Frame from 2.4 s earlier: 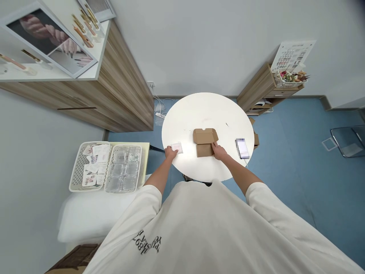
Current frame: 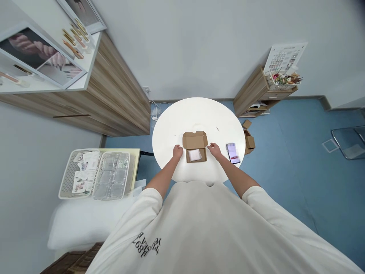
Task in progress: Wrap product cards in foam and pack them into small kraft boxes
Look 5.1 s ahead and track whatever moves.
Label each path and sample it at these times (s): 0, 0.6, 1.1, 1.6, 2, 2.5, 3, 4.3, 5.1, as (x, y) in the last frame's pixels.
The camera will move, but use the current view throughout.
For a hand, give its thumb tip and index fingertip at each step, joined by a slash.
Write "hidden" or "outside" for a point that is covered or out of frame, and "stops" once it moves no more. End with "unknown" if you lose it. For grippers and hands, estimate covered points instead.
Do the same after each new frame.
left hand: (182, 149)/(180, 145) (189, 147)/(188, 144) (180, 138)/(186, 144) (186, 147)/(186, 148) (186, 161)/(187, 155) (185, 164)/(185, 153) (186, 158)/(183, 147) (184, 153)/(186, 148) (183, 157)/(182, 147)
right hand: (208, 146)/(210, 143) (205, 143)/(205, 145) (214, 138)/(204, 142) unknown

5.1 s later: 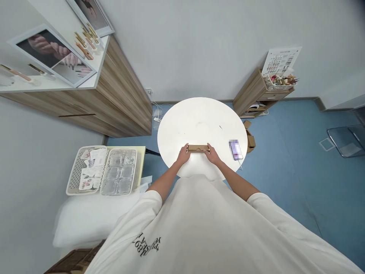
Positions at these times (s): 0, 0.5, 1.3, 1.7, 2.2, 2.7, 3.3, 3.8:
small kraft box: (198, 148) (193, 157) (194, 158) (200, 156) (220, 154) (250, 152) (278, 136) (277, 148)
left hand: (189, 152)/(187, 144) (185, 164)/(186, 159) (187, 165)/(186, 156) (193, 164)/(192, 156) (214, 162)/(213, 154) (247, 159)/(244, 150) (276, 146)/(273, 137) (268, 153)/(266, 145)
right hand: (204, 151)/(207, 144) (202, 161)/(202, 159) (201, 165)/(200, 164) (207, 164)/(206, 162) (227, 162)/(226, 158) (259, 159)/(257, 156) (285, 144)/(285, 140) (278, 152)/(274, 150)

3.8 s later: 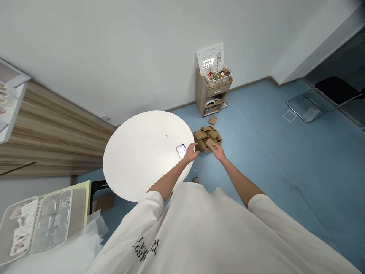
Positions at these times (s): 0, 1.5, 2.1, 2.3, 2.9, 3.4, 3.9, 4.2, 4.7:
clear hinged plastic case: hidden hidden hidden hidden hidden hidden (33, 257) (41, 247) (37, 249)
left hand: (199, 152)/(199, 145) (124, 199)/(124, 189) (114, 223)/(113, 215) (114, 236)/(114, 227) (87, 265)/(88, 255) outside (30, 265)/(23, 260) (36, 250)/(27, 249) (32, 257)/(17, 258)
right hand: (211, 147)/(211, 145) (139, 189)/(141, 184) (127, 205)/(128, 201) (126, 214)/(126, 209) (97, 238)/(99, 231) (61, 265)/(66, 255) (34, 253)/(37, 250) (35, 242)/(33, 243) (32, 241)/(31, 242)

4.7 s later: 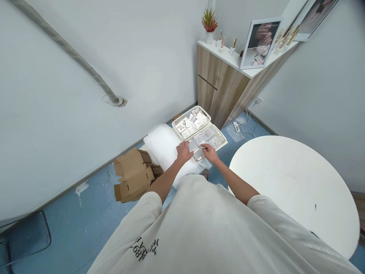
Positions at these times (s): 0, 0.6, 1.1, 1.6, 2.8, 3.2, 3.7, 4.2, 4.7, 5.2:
clear hinged plastic case: (198, 153) (206, 174) (231, 195) (263, 205) (268, 203) (267, 202) (268, 202) (266, 201) stops
left hand: (192, 152)/(190, 144) (203, 182)/(206, 172) (222, 199)/(233, 193) (257, 213)/(260, 201) (266, 203)/(268, 198) (267, 199)/(267, 196) (269, 199)/(268, 198) (268, 200)/(268, 197) (253, 201)/(256, 194) (260, 207)/(261, 199)
right hand: (203, 148)/(200, 146) (209, 177)/(212, 172) (237, 199)/(237, 194) (271, 216)/(272, 212) (276, 214)/(274, 208) (276, 210)/(271, 205) (277, 210)/(271, 205) (272, 212)/(268, 204) (271, 215)/(271, 207) (266, 214)/(267, 207)

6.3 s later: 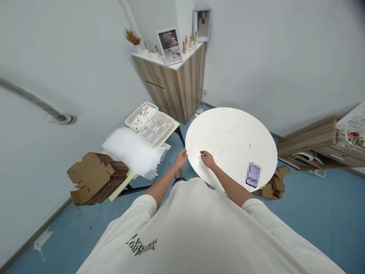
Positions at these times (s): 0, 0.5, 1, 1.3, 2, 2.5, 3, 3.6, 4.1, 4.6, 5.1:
press-on nail product card: hidden hidden hidden hidden hidden (136, 118) (173, 124) (207, 147) (217, 157) (214, 157) (200, 143)
left hand: (189, 155)/(188, 151) (160, 140)/(161, 135) (141, 126)/(142, 122) (137, 125)/(138, 122) (136, 125)/(139, 124) (134, 116)/(137, 116) (169, 126)/(171, 125) (203, 147)/(204, 146) (209, 158)/(210, 156) (211, 156)/(211, 153) (213, 152)/(214, 147)
right hand: (202, 155)/(200, 152) (175, 140)/(172, 138) (154, 127)/(152, 126) (148, 124)/(146, 124) (148, 125)/(146, 125) (147, 118)/(147, 121) (176, 126)/(180, 124) (210, 151)/(211, 152) (219, 161)/(219, 162) (221, 161)/(220, 159) (223, 152)/(223, 152)

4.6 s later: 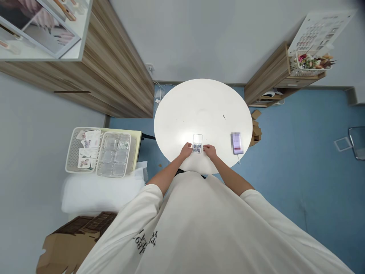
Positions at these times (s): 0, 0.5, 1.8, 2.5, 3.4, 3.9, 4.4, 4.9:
clear hinged plastic case: (197, 144) (197, 144) (196, 144) (175, 142) stops
press-on nail product card: (197, 148) (175, 142) stops
left hand: (193, 149)/(192, 145) (194, 143)/(192, 137) (188, 160)/(194, 151) (179, 159)/(184, 150) (167, 159)/(171, 147) (174, 172)/(175, 159) (172, 190)/(171, 178) (148, 201)/(146, 190)
right hand: (205, 149)/(203, 147) (202, 140)/(203, 137) (202, 157)/(199, 147) (190, 157)/(187, 146) (176, 158)/(178, 146) (184, 169)/(185, 158) (186, 181)/(186, 174) (160, 190)/(160, 184)

